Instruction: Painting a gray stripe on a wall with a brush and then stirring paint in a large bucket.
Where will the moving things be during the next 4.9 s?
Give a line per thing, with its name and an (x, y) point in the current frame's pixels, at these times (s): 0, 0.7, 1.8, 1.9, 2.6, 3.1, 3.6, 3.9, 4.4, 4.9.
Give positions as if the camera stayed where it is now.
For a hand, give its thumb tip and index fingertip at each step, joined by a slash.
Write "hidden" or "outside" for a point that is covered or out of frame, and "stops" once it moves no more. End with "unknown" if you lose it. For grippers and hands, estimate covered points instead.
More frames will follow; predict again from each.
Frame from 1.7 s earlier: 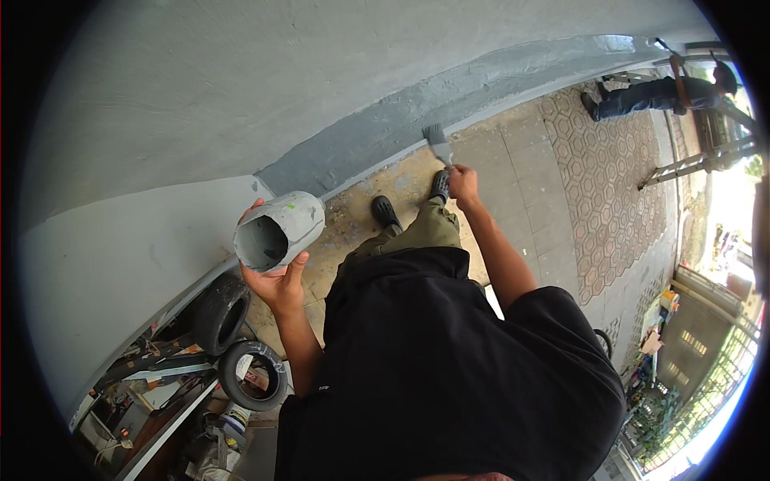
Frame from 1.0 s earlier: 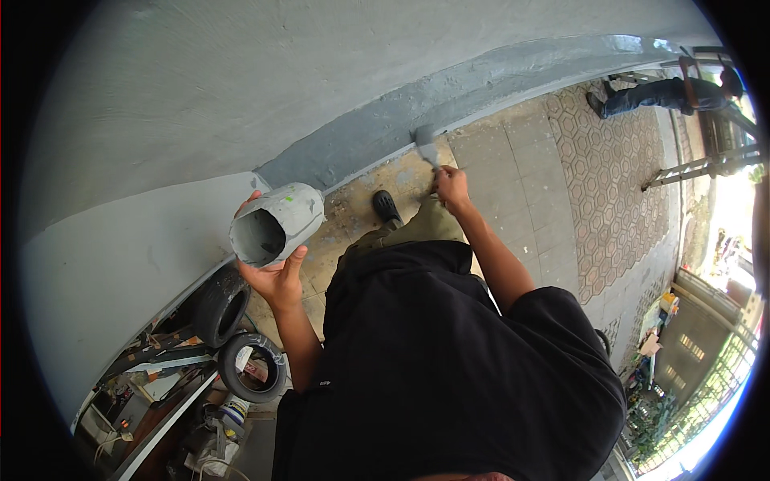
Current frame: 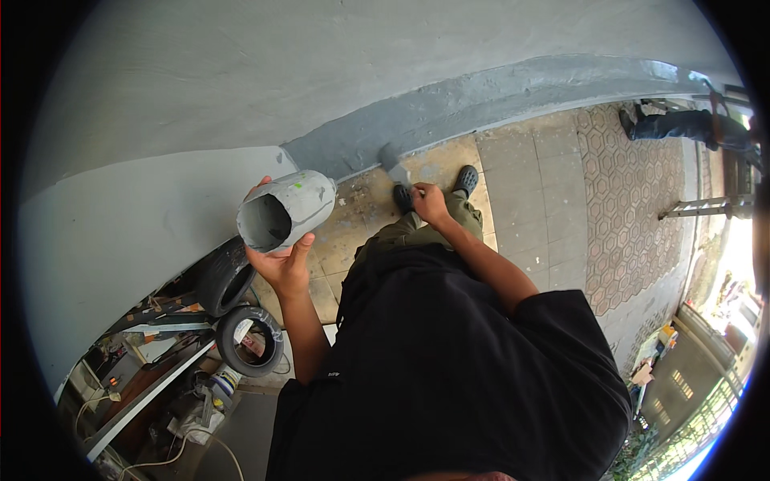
gray cut-off plastic paint container: (285, 210) (273, 246) (310, 215) (334, 196) (531, 168) (504, 166) (466, 174) (465, 174) (502, 177) (510, 178)
gray paintbrush: (397, 171) (389, 186) (466, 144) (497, 135) (510, 134) (535, 123) (518, 144) (548, 134) (529, 177) hidden
left hand: (313, 232)/(254, 193) (299, 265)/(244, 230) (341, 239)/(277, 195) (367, 222)/(297, 174) (559, 191)/(491, 143) (525, 182)/(484, 145) (488, 190)/(444, 151) (479, 188)/(446, 152) (496, 200)/(499, 154) (499, 198)/(511, 156)
right hand: (414, 187)/(413, 186) (408, 205)/(410, 206) (478, 167)/(477, 168) (498, 159)/(496, 159) (529, 151)/(525, 153) (541, 142)/(535, 144) (534, 157)/(530, 160) (580, 170)/(574, 165) (550, 204)/(545, 188) (552, 201)/(550, 189)

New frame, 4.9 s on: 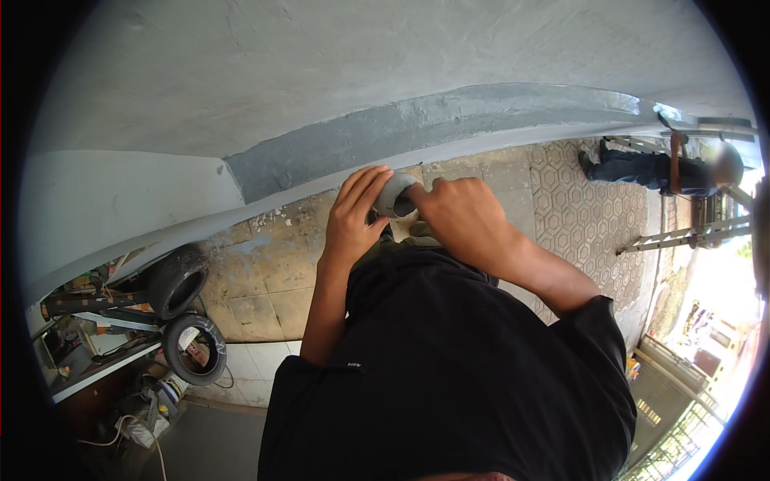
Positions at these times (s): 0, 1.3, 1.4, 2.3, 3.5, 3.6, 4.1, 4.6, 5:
gray cut-off plastic paint container: (395, 195) (362, 172) (382, 165) (466, 154) (450, 161) (438, 161) (380, 195) (336, 218) (329, 209)
gray paintbrush: hidden (536, 136) (517, 137) (553, 140) (497, 146) (510, 140) (529, 144) (497, 145) (504, 146)
left hand: (388, 215)/(391, 172) (375, 189)/(347, 156) (395, 186)/(367, 150) (480, 169)/(452, 133) (465, 177)/(431, 145) (455, 178)/(418, 146) (404, 206)/(360, 175) (360, 228)/(312, 202) (353, 221)/(308, 190)
right hand: (433, 216)/(430, 204) (541, 153)/(540, 151) (526, 157)/(523, 156) (557, 156)/(559, 156) (516, 161)/(515, 157) (523, 157)/(522, 153) (533, 159)/(532, 157) (511, 162)/(511, 158) (512, 163)/(513, 159)

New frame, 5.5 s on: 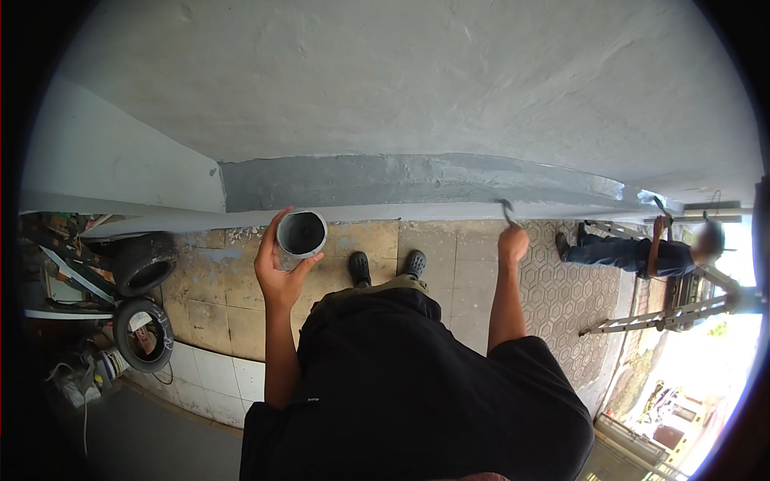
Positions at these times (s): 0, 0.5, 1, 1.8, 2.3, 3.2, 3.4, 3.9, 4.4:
gray cut-off plastic paint container: (300, 237) (285, 245) (298, 243) (292, 247) (294, 246) (311, 226) (315, 234) (331, 246) (259, 240)
gray paintbrush: (507, 213) (475, 209) (458, 210) (443, 212) (459, 212) (427, 210) (448, 210) (440, 206) (429, 211)
left hand: (318, 253)/(285, 212) (306, 262)/(268, 223) (319, 262)/(279, 219) (315, 267)/(275, 226) (316, 265)/(280, 220) (329, 251)/(295, 200) (335, 259)/(298, 206) (351, 267)/(316, 218) (276, 266)/(248, 214)
right hand: (509, 227)/(509, 222) (473, 227)/(473, 219) (465, 227)/(466, 223) (456, 228)/(455, 229) (469, 225)/(468, 225) (439, 229)/(436, 228) (453, 228)/(452, 227) (445, 227)/(443, 228) (440, 231)/(439, 231)

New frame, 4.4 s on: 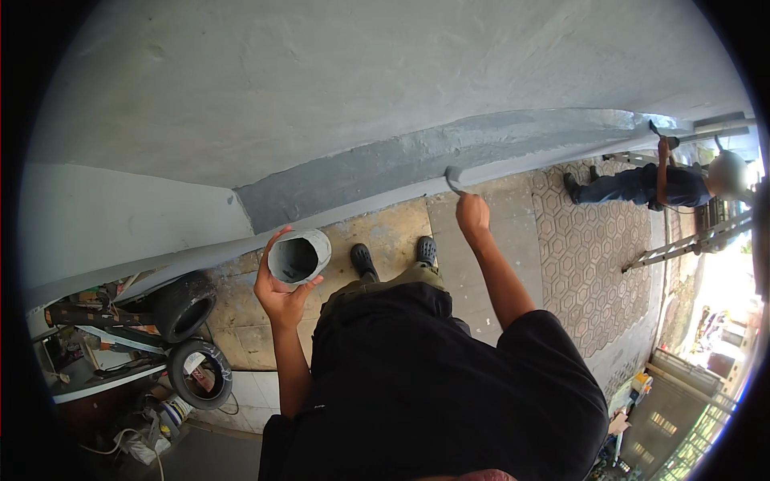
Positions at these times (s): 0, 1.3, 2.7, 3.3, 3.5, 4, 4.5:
gray cut-off plastic paint container: (300, 256) (324, 256) (280, 267) (280, 267) (292, 268) (314, 268) (307, 263)
gray paintbrush: (454, 182) (467, 182) (449, 193) (440, 197) (435, 196) (458, 190) (443, 191)
left hand: (323, 278)/(280, 234) (350, 277)/(299, 234) (300, 288)/(264, 243) (298, 288)/(261, 242) (310, 287)/(272, 242) (341, 287)/(291, 243) (330, 283)/(285, 238)
right hand: (470, 199)/(469, 199) (477, 202)/(479, 197) (460, 212)/(463, 208) (451, 215)/(454, 209) (447, 213)/(451, 206) (459, 211)/(461, 203) (448, 210)/(452, 204)

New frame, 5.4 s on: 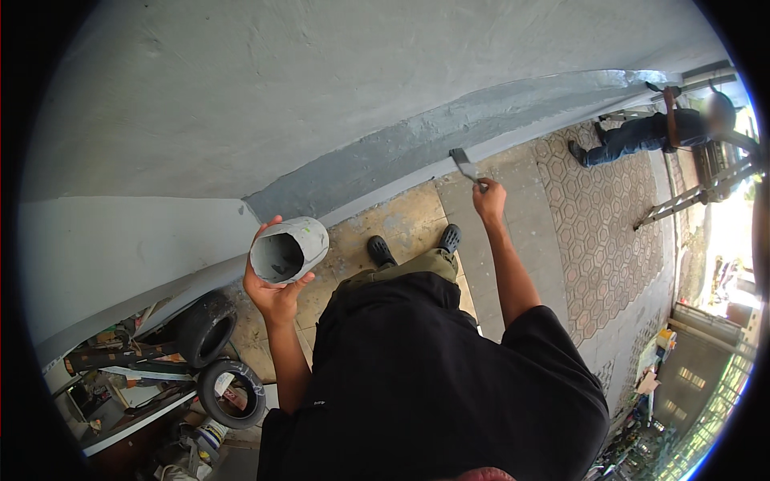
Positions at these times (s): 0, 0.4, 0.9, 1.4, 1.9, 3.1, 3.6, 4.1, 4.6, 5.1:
gray cut-off plastic paint container: (289, 250) (315, 252) (355, 271) (335, 269) (302, 266) (325, 263) (322, 272) (310, 245) (301, 242) (275, 262)
gray paintbrush: (466, 167) (457, 168) (446, 171) (433, 184) (446, 181) (427, 172) (400, 193) (416, 188) (404, 194) (381, 196)
left hand: (316, 275)/(264, 224) (346, 273)/(286, 227) (388, 283)/(321, 250) (365, 286)/(306, 250) (329, 286)/(278, 239) (357, 280)/(296, 239) (352, 289)/(291, 252) (337, 269)/(289, 215) (326, 265)/(279, 214) (298, 282)/(252, 241)
right hand: (470, 187)/(474, 181) (463, 188)/(467, 181) (459, 187)/(460, 180) (455, 196)/(457, 189) (453, 200)/(457, 195) (443, 189)/(445, 183) (420, 208)/(422, 200) (423, 210)/(427, 203) (420, 212)/(423, 205) (407, 204)/(410, 196)

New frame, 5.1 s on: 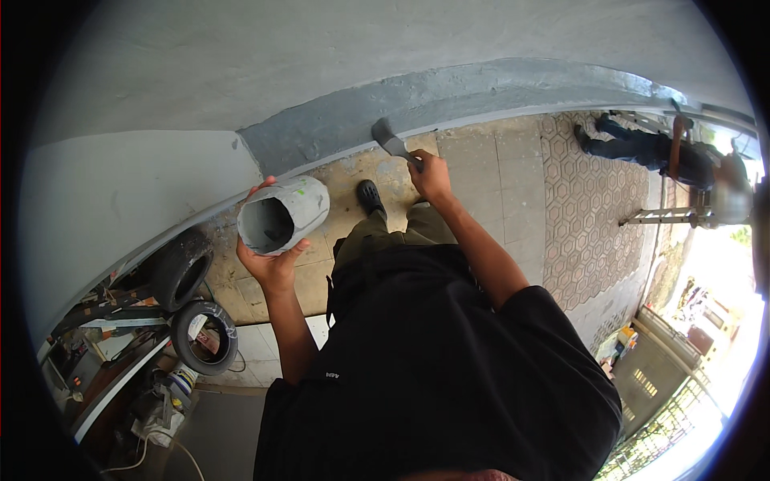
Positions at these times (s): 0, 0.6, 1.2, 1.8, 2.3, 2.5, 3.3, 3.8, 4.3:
gray cut-off plastic paint container: (283, 215) (406, 167) (541, 158) (547, 162) (544, 157) (539, 155) (605, 134) (611, 152) (619, 152)
gray paintbrush: (392, 144) (529, 118) (518, 107) (533, 94) (560, 113) (550, 114) (580, 114) (604, 116) (589, 111)
left hand: (311, 242)/(254, 187) (439, 194)/(363, 131) (565, 181)/(507, 128) (574, 183)/(512, 139) (567, 183)/(512, 124) (560, 180)/(509, 120) (615, 153)/(590, 104) (620, 165)/(600, 130) (627, 164)/(610, 132)
right hand: (420, 158)/(424, 150) (527, 137)/(530, 135) (535, 128)/(535, 123) (546, 112)/(547, 110) (559, 130)/(560, 128) (557, 134)/(559, 131) (588, 129)/(588, 127) (611, 128)/(612, 127) (600, 124)/(601, 122)

